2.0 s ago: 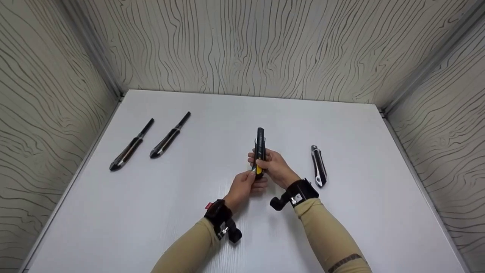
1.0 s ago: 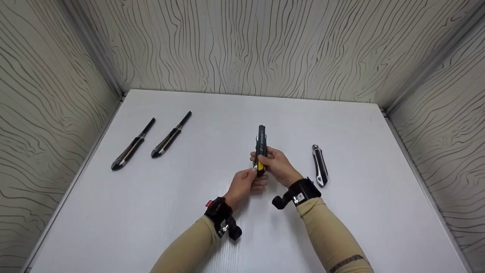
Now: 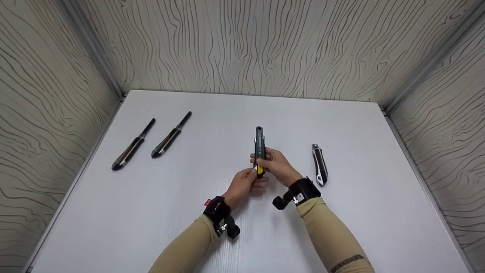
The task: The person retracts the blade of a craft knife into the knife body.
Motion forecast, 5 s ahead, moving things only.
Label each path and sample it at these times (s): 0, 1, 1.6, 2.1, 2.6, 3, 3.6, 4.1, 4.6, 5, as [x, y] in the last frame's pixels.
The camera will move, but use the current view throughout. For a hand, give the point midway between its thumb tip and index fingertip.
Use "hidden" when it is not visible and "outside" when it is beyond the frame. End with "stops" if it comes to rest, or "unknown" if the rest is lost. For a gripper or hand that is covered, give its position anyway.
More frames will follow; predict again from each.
black craft knife with yellow slider: [260, 152] [284, 156] [307, 160] [311, 162] [307, 165] [302, 166] [303, 166] [303, 166] [301, 162] [301, 162]
left hand: [266, 178] [285, 184] [306, 187] [311, 191] [299, 191] [293, 189] [288, 187] [283, 184] [264, 174] [224, 162]
right hand: [262, 162] [283, 166] [306, 169] [311, 171] [308, 174] [307, 174] [310, 179] [311, 176] [292, 167] [265, 167]

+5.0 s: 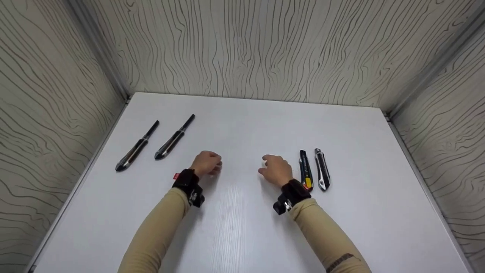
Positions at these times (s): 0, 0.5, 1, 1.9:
left hand: [226, 165] [179, 153] [170, 160] [173, 157]
right hand: [267, 170] [245, 171] stops

